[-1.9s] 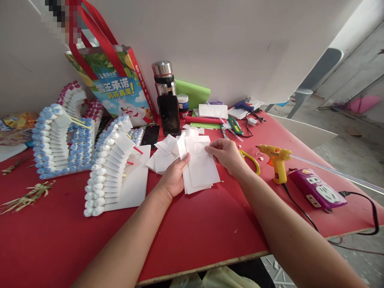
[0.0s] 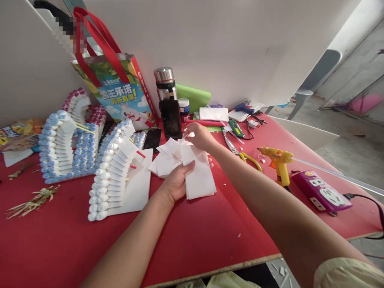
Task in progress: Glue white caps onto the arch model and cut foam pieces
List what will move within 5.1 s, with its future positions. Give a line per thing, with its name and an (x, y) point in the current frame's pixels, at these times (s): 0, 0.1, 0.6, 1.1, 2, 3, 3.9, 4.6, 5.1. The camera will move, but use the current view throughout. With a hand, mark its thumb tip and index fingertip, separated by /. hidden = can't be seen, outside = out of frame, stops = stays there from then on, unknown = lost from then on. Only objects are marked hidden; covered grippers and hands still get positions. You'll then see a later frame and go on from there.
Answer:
stack of white paper sheets: (199, 173) (198, 172) (194, 165) (195, 167) (199, 173) (191, 164) (191, 156) (168, 153) (171, 153)
white paper sheet: (188, 142) (185, 132) (226, 153) (194, 167) (199, 172) hidden hidden hidden hidden
white paper sheet: hidden hidden hidden hidden hidden hidden hidden (193, 172) (204, 153)
left hand: (198, 160)/(205, 156) (198, 160)/(206, 157) (192, 156)/(197, 151) (190, 156)/(199, 152) (196, 159)/(205, 157) (188, 156)/(198, 154) (185, 151)/(203, 154) (159, 146)/(166, 133) (163, 146)/(171, 135)
right hand: (188, 137)/(185, 135) (190, 127)/(192, 128) (224, 133)/(225, 134) (204, 147)/(208, 145) (208, 144)/(207, 144) (192, 169)/(185, 170) (185, 177)/(183, 176) (190, 168)/(197, 158) (213, 142)/(209, 143)

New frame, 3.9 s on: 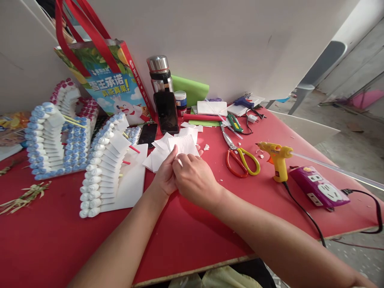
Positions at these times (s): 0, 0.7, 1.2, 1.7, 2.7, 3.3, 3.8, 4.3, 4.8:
stack of white paper sheets: (187, 152) (163, 148) (165, 149) (179, 156) (196, 166) (194, 166) (194, 167) (191, 176) (188, 170)
white paper sheet: hidden (189, 169) (200, 149) (203, 147) (197, 164) hidden hidden hidden hidden
white paper sheet: hidden (190, 135) (190, 135) (190, 135) hidden (188, 136) (185, 137) (193, 164) (193, 167)
left hand: (180, 147)/(199, 149) (152, 141)/(160, 127) (156, 141)/(166, 130) (171, 145)/(184, 141) (183, 147)/(199, 146) (192, 157)/(197, 153) (191, 158)/(198, 153) (187, 153)/(194, 149) (187, 153)/(196, 147)
right hand: (179, 173)/(178, 172) (186, 164)/(193, 154) (209, 137)/(206, 138) (212, 133)/(211, 133) (204, 137)/(203, 139) (200, 134)/(200, 127) (195, 132)/(192, 129) (206, 156)/(205, 150) (195, 162)/(186, 150)

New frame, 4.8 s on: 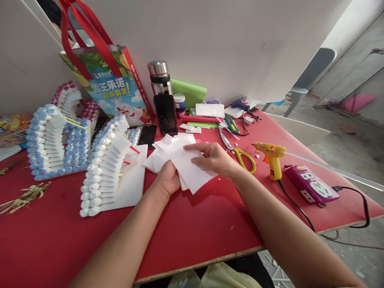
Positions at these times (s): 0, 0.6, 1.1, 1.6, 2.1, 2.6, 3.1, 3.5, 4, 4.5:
stack of white paper sheets: (187, 170) (188, 163) (160, 146) (162, 147) (166, 149) (169, 151) (192, 166) (195, 167) (193, 165) (173, 154)
white paper sheet: hidden hidden hidden hidden (194, 153) (201, 157) (202, 168) (197, 168) (194, 165) hidden
left hand: (186, 153)/(195, 148) (183, 147)/(192, 146) (153, 139)/(156, 127) (157, 139)/(159, 124) (165, 143)/(168, 132) (170, 145)/(174, 137) (191, 154)/(197, 152) (188, 151)/(199, 150) (191, 154)/(197, 152) (170, 145)/(178, 140)
right hand: (193, 161)/(185, 149) (190, 159)/(186, 146) (174, 169)/(169, 155) unknown

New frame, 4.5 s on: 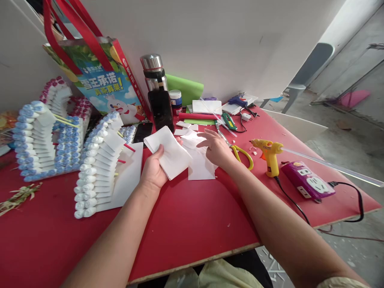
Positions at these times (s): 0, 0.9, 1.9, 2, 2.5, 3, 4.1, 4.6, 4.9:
stack of white paper sheets: (169, 152) (187, 170) (178, 158) (178, 158) (167, 151) (164, 152) (182, 166) (191, 168) (192, 168)
white paper sheet: (192, 142) (182, 147) (179, 156) (179, 156) hidden hidden hidden hidden hidden
white paper sheet: (202, 167) (202, 167) (202, 167) (202, 167) (202, 167) (199, 169) (208, 185) (192, 170) (192, 172)
left hand: (165, 144)/(173, 138) (183, 152)/(187, 147) (163, 140)/(185, 141) (168, 140)/(186, 143) (167, 145)/(169, 140) (162, 144)/(166, 138) (190, 159)/(192, 156) (179, 145)/(203, 153) (193, 157)/(201, 155)
right hand: (212, 149)/(197, 148) (198, 136)/(197, 128) (190, 152)/(194, 153) (190, 152)/(194, 154) (210, 136)/(209, 141) (205, 178)/(200, 168) (199, 152)/(197, 150) (196, 146)/(195, 146) (195, 148)/(195, 148)

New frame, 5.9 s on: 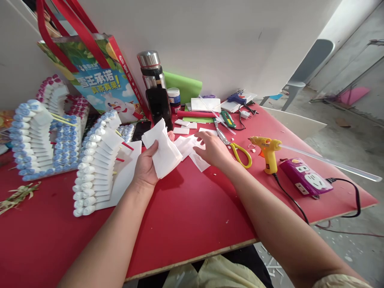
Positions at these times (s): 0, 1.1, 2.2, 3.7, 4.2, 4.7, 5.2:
stack of white paper sheets: (163, 149) (181, 158) (183, 158) (170, 153) (170, 152) (172, 153) (176, 157)
white paper sheet: (188, 146) (185, 161) (184, 157) hidden hidden hidden hidden
white paper sheet: (201, 161) (201, 161) (201, 161) (199, 155) (198, 147) (204, 142) (192, 144)
left hand: (158, 141)/(165, 133) (187, 151)/(193, 147) (180, 148)/(188, 146) (169, 145)/(176, 140) (169, 145)/(175, 140) (170, 146)/(173, 142) (177, 147)/(181, 144)
right hand: (197, 147)/(195, 139) (191, 139)/(193, 134) (198, 138)/(195, 132) (198, 148)/(200, 141) (203, 143)/(202, 144) (206, 137)/(210, 133) (200, 133)/(200, 129)

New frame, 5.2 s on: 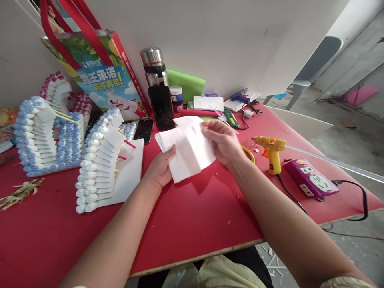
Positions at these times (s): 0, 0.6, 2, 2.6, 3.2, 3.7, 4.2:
stack of white paper sheets: (178, 156) (183, 155) (181, 159) (179, 155) (147, 148) (152, 148) hidden
white paper sheet: (196, 142) (183, 153) hidden hidden hidden hidden hidden
white paper sheet: (210, 131) (210, 131) (179, 146) (181, 152) hidden hidden hidden
left hand: (179, 145)/(183, 143) (167, 137)/(188, 137) (180, 147)/(186, 141) (171, 139)/(183, 138) (152, 138)/(157, 127) (157, 145)/(161, 129) unknown
right hand: (203, 132)/(203, 127) (190, 147)/(188, 143) (189, 147)/(190, 146) (186, 152)/(189, 153) (184, 186)/(173, 165) (172, 158)/(174, 140) (197, 152)/(186, 153)

